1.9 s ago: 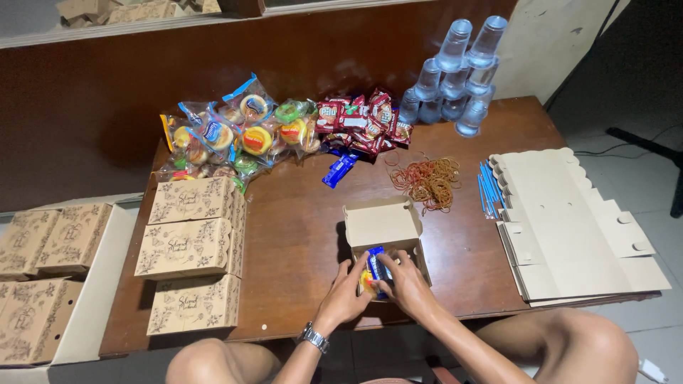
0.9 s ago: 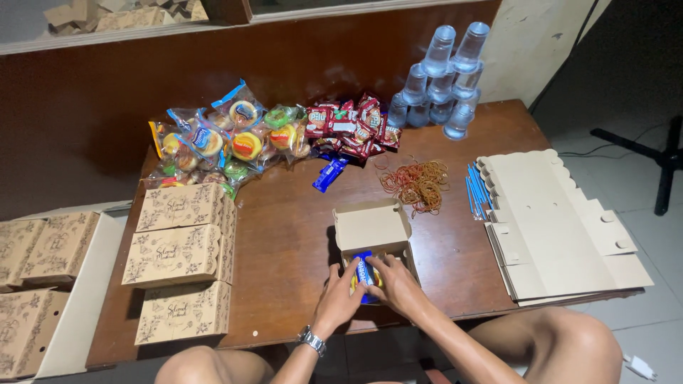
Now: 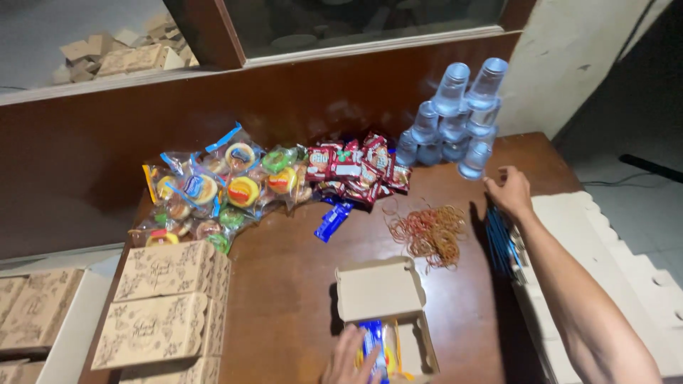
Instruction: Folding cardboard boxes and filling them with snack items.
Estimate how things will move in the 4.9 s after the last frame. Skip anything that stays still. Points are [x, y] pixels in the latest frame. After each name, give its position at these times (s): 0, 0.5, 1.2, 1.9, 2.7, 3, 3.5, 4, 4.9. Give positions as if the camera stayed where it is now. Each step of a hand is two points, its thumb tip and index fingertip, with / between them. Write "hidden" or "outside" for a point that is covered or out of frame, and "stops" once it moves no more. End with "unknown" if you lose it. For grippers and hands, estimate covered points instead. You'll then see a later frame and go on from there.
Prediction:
floral printed cardboard snack box: [386, 324] [378, 332] [376, 322] [372, 325] [369, 332] [370, 333] [370, 332] [371, 327] [378, 343]
blue wafer packet: [371, 348] [364, 352] [363, 341] [354, 347] [347, 349] [355, 367] stops
wrapped yellow pastry: [391, 352] [381, 351] [348, 341] [343, 350] [365, 358] [373, 361] [372, 363] [368, 355] [375, 367]
sealed plastic water cup: [475, 159] [473, 180] [427, 340] [396, 355] [397, 362] [398, 354] [398, 375] stops
left hand: [374, 362]/[377, 343] [398, 380]/[396, 364] outside/[383, 370] outside/[378, 379] outside/[387, 362] [354, 363]/[341, 345] [351, 358]/[324, 348] [354, 355]/[326, 337] [337, 341]/[333, 314]
right hand: [483, 177]/[499, 168] [473, 180]/[494, 166] [434, 360]/[436, 298] [394, 369]/[393, 320] [399, 349]/[404, 335] [383, 369]/[387, 362] [383, 365]/[377, 354] [370, 377]/[369, 368] [422, 313]/[413, 296]

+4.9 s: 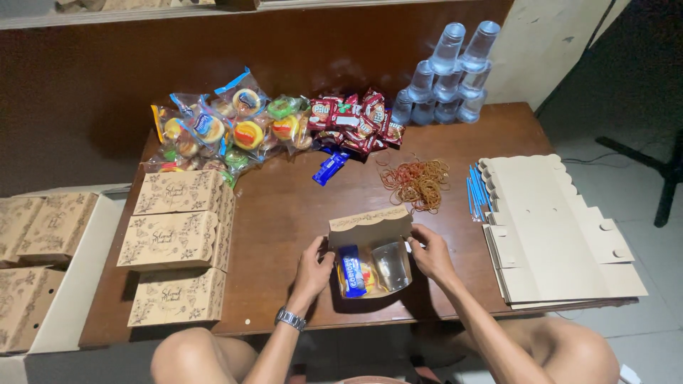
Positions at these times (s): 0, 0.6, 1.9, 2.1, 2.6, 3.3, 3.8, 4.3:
blue wrapped straw: hidden hidden hidden hidden hidden [471, 194] [459, 202] [454, 187]
right hand: [410, 239]/[404, 225] [404, 235]/[406, 214] [411, 238]/[402, 216] [412, 244]/[399, 224] [417, 233]/[403, 229] [453, 216]/[452, 211] [467, 221]/[469, 219] [456, 217]/[453, 210]

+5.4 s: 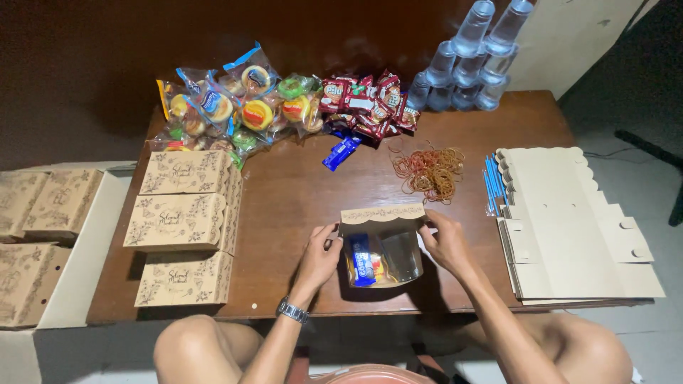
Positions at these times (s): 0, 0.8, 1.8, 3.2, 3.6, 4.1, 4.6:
left hand: [340, 242]/[342, 225] [335, 256]/[348, 234] [355, 268]/[340, 258] [355, 270]/[345, 259] [357, 267]/[342, 264] [355, 264]/[344, 261] [354, 266]/[348, 262]
right hand: [422, 226]/[420, 218] [429, 235]/[414, 223] [419, 262]/[422, 266] [421, 264]/[420, 263] [417, 263]/[418, 268] [418, 261]/[423, 265] [423, 264]/[427, 265]

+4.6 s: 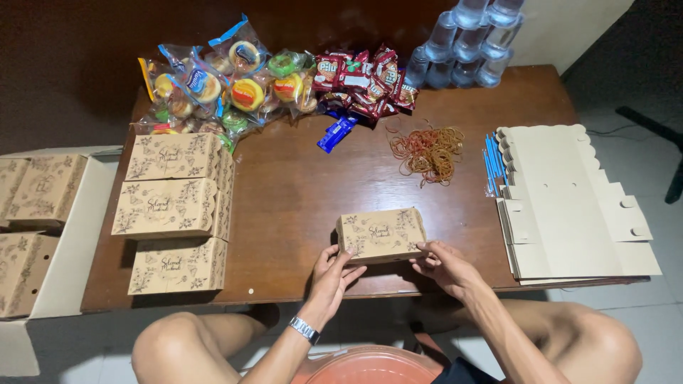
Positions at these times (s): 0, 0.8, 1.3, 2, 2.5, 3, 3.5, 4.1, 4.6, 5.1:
left hand: [353, 250]/[346, 245] [351, 253]/[340, 248] [349, 256]/[335, 234] [349, 241]/[337, 217] [348, 237]/[338, 208] [348, 236]/[339, 206] [351, 239]/[340, 205] [345, 232]/[338, 208] [387, 245]/[385, 214] [394, 254]/[392, 222]
right hand: [422, 246]/[426, 247] [416, 249]/[420, 245] [415, 247]/[429, 218] [413, 234]/[413, 211] [412, 233]/[412, 205] [410, 231]/[412, 207] [410, 206]/[412, 212] [410, 211]/[412, 216] [409, 227]/[411, 206] [433, 197]/[433, 186]

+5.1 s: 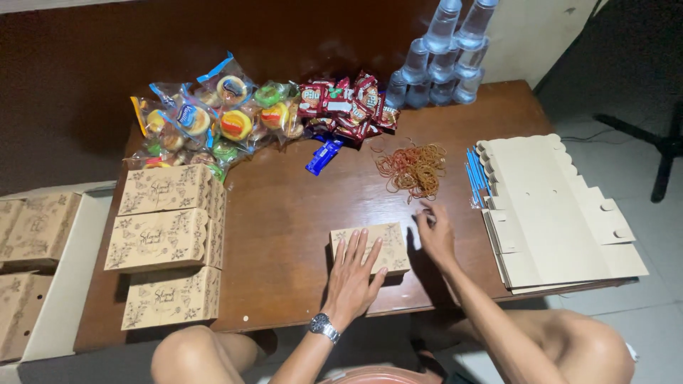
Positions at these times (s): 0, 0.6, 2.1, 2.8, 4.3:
rubber band: hidden [423, 171] [409, 283] [402, 248] [401, 252]
left hand: [385, 270]/[381, 239] [385, 267]/[379, 237] [373, 284]/[368, 237] [400, 257]/[405, 217] [388, 288]/[409, 220]
right hand: [420, 212]/[420, 201] [422, 169]/[421, 168] [414, 271]/[428, 285] [392, 252]/[401, 223] [385, 258]/[391, 238]

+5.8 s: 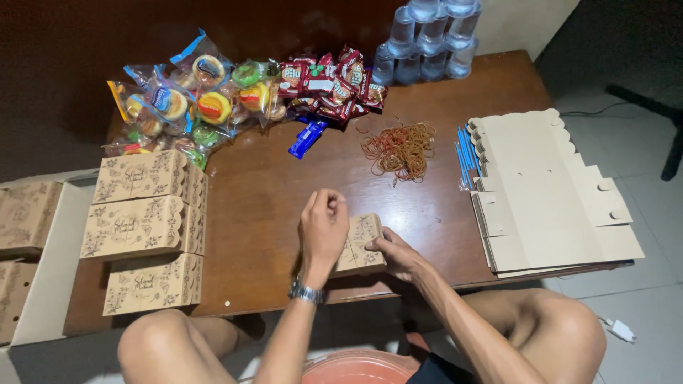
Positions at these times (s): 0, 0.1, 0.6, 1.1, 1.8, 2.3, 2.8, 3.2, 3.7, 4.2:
floral printed cardboard snack box: [348, 245] [343, 242] [339, 243] [342, 242] [342, 243] [339, 243] [342, 233] [339, 237] [343, 240] [345, 241]
rubber band: [351, 244] [348, 244] [344, 243] [337, 247] [337, 246] [337, 245] [338, 235] stops
left hand: [344, 206]/[343, 206] [338, 247]/[339, 256] [355, 275]/[355, 280] [342, 278]/[343, 274] [343, 225]/[334, 224] [339, 215]/[337, 215] [336, 264]/[317, 237] [360, 282]/[343, 250] [348, 289]/[345, 256] [342, 282]/[336, 254]
right hand: [365, 242]/[365, 233] [368, 242]/[365, 232] [363, 242]/[352, 241] [366, 234]/[354, 232] [353, 238]/[365, 229] [354, 240]/[370, 224] [362, 224]/[374, 213] [364, 226]/[364, 220] [364, 226]/[371, 220] [367, 228]/[385, 211]

